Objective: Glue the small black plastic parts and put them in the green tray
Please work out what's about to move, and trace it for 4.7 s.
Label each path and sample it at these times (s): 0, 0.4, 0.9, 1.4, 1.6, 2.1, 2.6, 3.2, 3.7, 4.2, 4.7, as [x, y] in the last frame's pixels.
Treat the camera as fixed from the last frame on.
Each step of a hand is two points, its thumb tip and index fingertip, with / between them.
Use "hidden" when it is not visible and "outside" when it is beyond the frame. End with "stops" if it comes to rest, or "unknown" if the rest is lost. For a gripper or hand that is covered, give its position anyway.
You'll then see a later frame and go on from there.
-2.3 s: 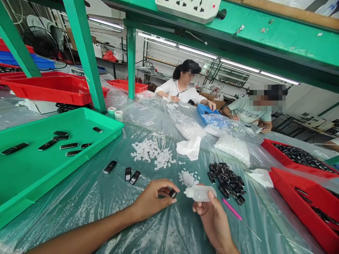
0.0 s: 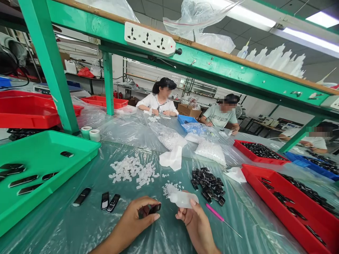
translucent white glue bottle: [184, 200] [192, 192] [197, 196] stops
small black plastic part: [153, 209] [153, 208] [154, 208] [154, 203] [154, 206] [155, 208] [156, 212] [158, 214] [158, 229] stops
left hand: [160, 213]/[162, 206] [160, 212]/[162, 205] [160, 210]/[161, 205] [158, 204]/[163, 202] [156, 197]/[163, 202] [152, 193]/[164, 203] [159, 209]/[166, 208] [161, 215]/[167, 216] [161, 237]/[167, 237] stops
right hand: [192, 198]/[183, 194] [190, 197]/[191, 185] [196, 201]/[197, 193] [193, 202]/[192, 197] [180, 208]/[172, 204] [178, 204]/[172, 199] [177, 204]/[171, 199] [178, 203]/[171, 200] [157, 176]/[155, 166] [150, 182]/[146, 174] [150, 187]/[144, 182]

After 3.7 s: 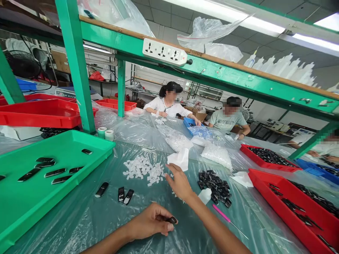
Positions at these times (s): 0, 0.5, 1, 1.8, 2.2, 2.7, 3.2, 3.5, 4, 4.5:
small black plastic part: [171, 220] [172, 222] [172, 223] [171, 208] [168, 207] [166, 203] [165, 198] [167, 201] stops
left hand: [175, 227]/[179, 228] [175, 228]/[179, 231] [175, 228]/[179, 230] [173, 212]/[177, 217] [172, 211]/[173, 221] [170, 205]/[171, 218] [169, 198]/[172, 206] [170, 203]/[173, 209] [171, 206]/[173, 212] [173, 207]/[173, 216]
right hand: [167, 174]/[165, 165] [161, 180]/[157, 172] [161, 184]/[155, 179] [177, 198]/[172, 195] [173, 204]/[170, 196] [172, 206]/[167, 195] [183, 197]/[179, 199] [183, 197]/[179, 200] [179, 196]/[176, 195] [175, 200]/[172, 196]

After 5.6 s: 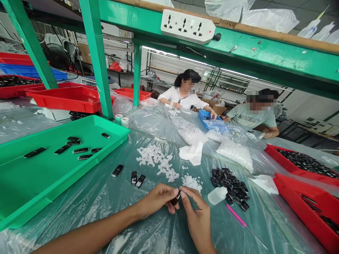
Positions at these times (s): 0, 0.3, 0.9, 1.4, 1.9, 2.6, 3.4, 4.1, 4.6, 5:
small black plastic part: [175, 198] [177, 198] [178, 196] [153, 160] [106, 149] [76, 147] stops
small black plastic part: [134, 177] [134, 177] [134, 177] [134, 177] [134, 177] [135, 173] [177, 190] [177, 186] [174, 184] [176, 184]
left hand: [179, 190]/[183, 206] [177, 185]/[184, 203] [181, 197]/[180, 209] [157, 165]/[161, 160] [117, 152]/[112, 155] [146, 175]/[148, 167] [187, 183]/[185, 178] [180, 181]/[178, 187] [178, 178]/[174, 183] [180, 184]/[181, 183]
right hand: [183, 195]/[179, 188] [184, 192]/[182, 188] [182, 195]/[180, 192] [187, 195]/[182, 193] [180, 202]/[174, 199] [172, 211]/[167, 210] [181, 196]/[177, 195] [185, 192]/[176, 197] [239, 187]/[238, 176] [218, 202]/[213, 195]

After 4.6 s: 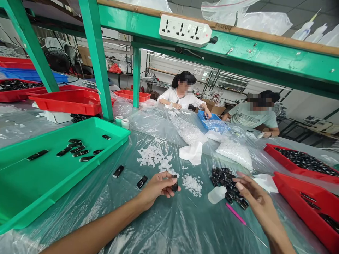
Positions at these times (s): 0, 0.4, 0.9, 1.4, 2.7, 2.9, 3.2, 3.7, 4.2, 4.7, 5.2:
translucent white glue bottle: [217, 195] [216, 194] [214, 186] [209, 188] [202, 197] stops
small black plastic part: [174, 183] [176, 183] [179, 190] [180, 190] [177, 191] [178, 192] [177, 192] [177, 193] [177, 196] [179, 193] [179, 193]
left hand: [178, 178]/[174, 183] [180, 183]/[181, 183] [183, 194]/[188, 188] [183, 194]/[185, 190] [183, 197]/[185, 194] [183, 197]/[184, 193] [182, 197]/[183, 194] [182, 199]/[182, 194] [182, 200]/[183, 197] [182, 199]/[187, 193] [183, 198]/[187, 193]
right hand: [238, 186]/[237, 175] [217, 201]/[213, 194] [214, 188]/[207, 177] [214, 187]/[207, 181] [203, 195]/[200, 190] [203, 195]/[201, 190] [203, 196]/[201, 191] [201, 199]/[201, 193] [200, 201]/[200, 194] [201, 200]/[201, 193] [201, 199]/[201, 192]

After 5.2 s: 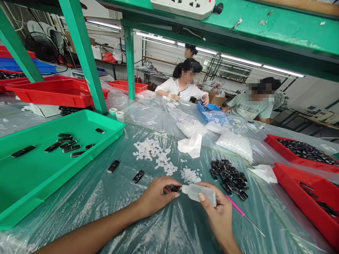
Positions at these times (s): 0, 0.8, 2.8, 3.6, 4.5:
translucent white glue bottle: [200, 193] [200, 196] [209, 182] [208, 184] [200, 190]
right hand: [200, 194]/[199, 186] [197, 196]/[198, 188] [218, 181]/[206, 174] [216, 180]/[206, 180] [201, 187]/[196, 182]

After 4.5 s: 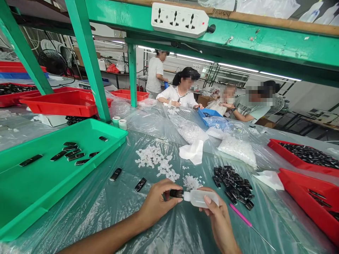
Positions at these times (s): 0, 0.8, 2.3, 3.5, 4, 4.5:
left hand: [182, 197]/[184, 194] [182, 198]/[184, 194] [183, 199]/[191, 189] [182, 199]/[188, 190] stops
right hand: [204, 195]/[199, 190] [204, 196]/[201, 192] [204, 198]/[201, 195] [204, 198]/[201, 194] [213, 190]/[201, 188] [204, 198]/[200, 192]

